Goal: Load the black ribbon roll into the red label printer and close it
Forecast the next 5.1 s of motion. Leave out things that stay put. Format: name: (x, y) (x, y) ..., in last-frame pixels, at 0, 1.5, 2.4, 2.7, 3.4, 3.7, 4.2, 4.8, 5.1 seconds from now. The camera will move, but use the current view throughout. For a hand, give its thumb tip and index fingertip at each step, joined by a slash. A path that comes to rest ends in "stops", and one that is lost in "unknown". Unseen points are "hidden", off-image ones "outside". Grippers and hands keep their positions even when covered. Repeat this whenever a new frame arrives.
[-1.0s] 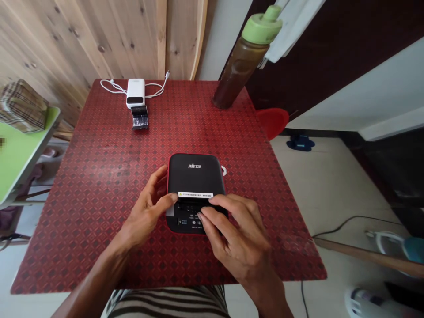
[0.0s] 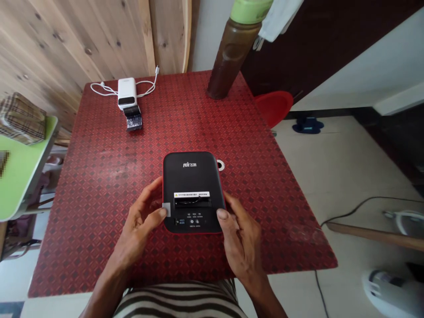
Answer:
red and black label printer: (192, 193) (187, 189) (185, 184) (188, 189) (186, 189) (186, 189) stops
black ribbon roll with white core: hidden (186, 186) (183, 186) (259, 195) (219, 201) (219, 200) (219, 200) hidden hidden
black ribbon roll with crinkled end: (220, 165) (220, 165) (220, 165) (220, 165) (220, 165) (220, 165) (248, 160) (192, 213) (180, 225)
left hand: (165, 204)/(164, 179) (161, 206)/(160, 181) (162, 209)/(162, 182) (161, 209)/(162, 182) (159, 207)/(160, 182) (160, 208)/(160, 185) (160, 209)/(162, 184) (149, 208)/(154, 185) (167, 242)/(161, 197)
right hand: (218, 207)/(214, 191) (215, 193)/(204, 180) (182, 185)/(177, 187) (245, 196)/(253, 181) (228, 208)/(216, 190) (230, 176)/(226, 162) (237, 172)/(242, 164) (203, 225)/(191, 214) (194, 234)/(176, 211)

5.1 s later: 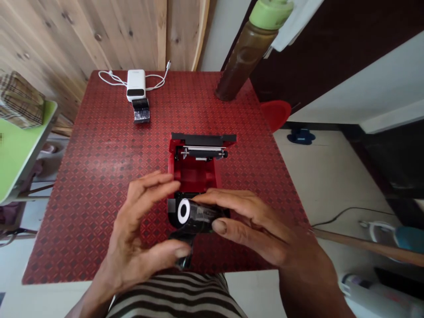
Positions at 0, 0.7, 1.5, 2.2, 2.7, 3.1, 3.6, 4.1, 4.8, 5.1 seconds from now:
red and black label printer: (198, 179) (198, 179) (198, 179) (197, 183) (196, 188) (195, 188) (196, 188) (195, 188) (194, 181) (194, 181)
black ribbon roll with crinkled end: (197, 215) (201, 191) (189, 177) (196, 182) hidden hidden hidden hidden (197, 183) (189, 177)
left hand: (184, 230)/(177, 187) (165, 204)/(165, 186) (156, 193)/(159, 187) (168, 129)/(179, 139) (182, 186)/(175, 159) (182, 186)/(175, 159) (171, 200)/(169, 174) stops
right hand: (210, 225)/(189, 203) (204, 196)/(195, 192) (199, 177)/(186, 173) (209, 201)/(197, 203) (206, 210)/(201, 202) (205, 208)/(199, 201) (231, 219)/(231, 203) (227, 221)/(233, 202) (225, 194)/(210, 186) (189, 177)/(183, 178)

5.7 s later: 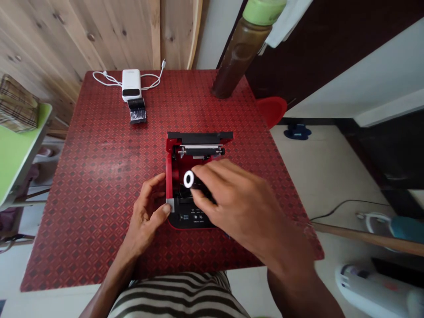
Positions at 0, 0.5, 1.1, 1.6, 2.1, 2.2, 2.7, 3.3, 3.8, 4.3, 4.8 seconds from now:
black ribbon roll with white core: hidden (222, 193) (222, 193) (239, 191) (192, 180) (189, 177) (188, 177) (189, 179) (192, 180) hidden hidden
black ribbon roll with crinkled end: (198, 181) (246, 149) (225, 163) stops
left hand: (171, 201)/(167, 175) (167, 200)/(166, 174) (167, 200)/(165, 176) (168, 201)/(167, 175) (171, 201)/(168, 177) (171, 201)/(168, 176) (172, 200)/(168, 176) (171, 202)/(168, 178) (157, 137)/(165, 136) (179, 172)/(167, 146) (181, 184)/(173, 158)
right hand: (200, 181)/(194, 181) (237, 151)/(244, 149) (229, 179)/(228, 166) (235, 198)/(232, 187) (200, 181)/(187, 181) (197, 178)/(185, 179) (194, 175)/(180, 177) (189, 188)/(190, 202) (203, 193)/(196, 202) (207, 207)/(197, 204) (205, 203)/(196, 202)

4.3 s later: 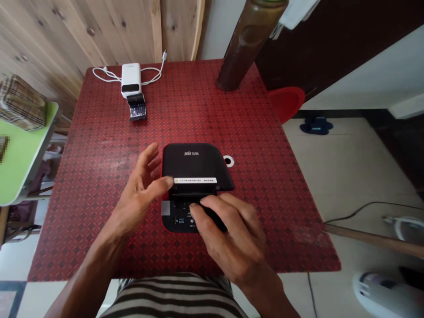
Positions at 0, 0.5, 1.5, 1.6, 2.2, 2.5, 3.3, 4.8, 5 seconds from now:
black ribbon roll with white core: hidden hidden hidden hidden (189, 183) (189, 183) (185, 177) (232, 197) (232, 197)
left hand: (173, 173)/(163, 144) (176, 186)/(170, 157) (169, 199)/(165, 173) (168, 198)/(165, 172) (168, 196)/(166, 172) (165, 198)/(165, 173) (166, 200)/(166, 174) (162, 199)/(164, 174) (162, 199)/(165, 175)
right hand: (203, 210)/(192, 207) (201, 206)/(192, 205) (227, 215)/(219, 191) (228, 216)/(220, 190) (227, 215)/(217, 191) (232, 204)/(226, 186) (187, 172)/(180, 174) (233, 174)/(232, 159) (221, 167)/(220, 157)

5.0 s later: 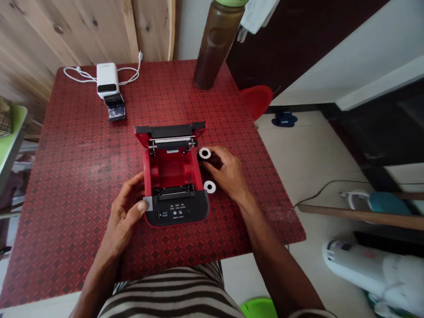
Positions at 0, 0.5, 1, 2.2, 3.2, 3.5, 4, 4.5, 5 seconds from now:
red and black label printer: (174, 176) (171, 175) (169, 176) (171, 177) (174, 183) (174, 183) (175, 182) (168, 174) (167, 169)
black ribbon roll with crinkled end: (204, 155) (194, 184) (166, 170) (169, 175) hidden hidden hidden hidden (164, 169)
left hand: (145, 197)/(147, 173) (147, 197)/(149, 175) (148, 197)/(149, 175) (127, 163)/(132, 148) (157, 182)/(151, 159) (157, 182)/(149, 159) (152, 198)/(146, 172) (145, 187)/(142, 164) (146, 188)/(142, 165)
right hand: (202, 161)/(200, 152) (202, 193)/(186, 178) (177, 165)/(165, 168) (178, 190)/(170, 196) (184, 202)/(174, 200) (185, 202)/(172, 199) (194, 219)/(215, 192) (186, 207)/(209, 180) (188, 207)/(208, 179)

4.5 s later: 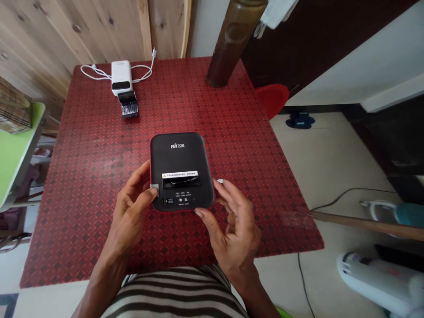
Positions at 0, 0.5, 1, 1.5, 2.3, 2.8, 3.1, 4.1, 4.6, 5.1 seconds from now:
red and black label printer: (181, 171) (180, 166) (179, 165) (180, 163) (180, 165) (179, 162) (180, 164) stops
black ribbon roll with white core: (223, 187) (223, 187) (223, 187) (223, 187) (223, 187) (223, 187) (223, 187) (178, 167) (178, 162) (176, 163)
black ribbon roll with crinkled end: hidden (177, 166) (175, 167) (174, 158) (212, 145) (208, 154) (208, 154) hidden hidden hidden
right hand: (198, 206)/(224, 179) (201, 206)/(223, 178) (181, 164)/(173, 169) (175, 159)/(169, 161) (208, 150)/(213, 144) (214, 165)/(213, 151) (219, 194)/(222, 175) (183, 170)/(176, 171) (180, 162)/(176, 165) (183, 159)/(171, 162)

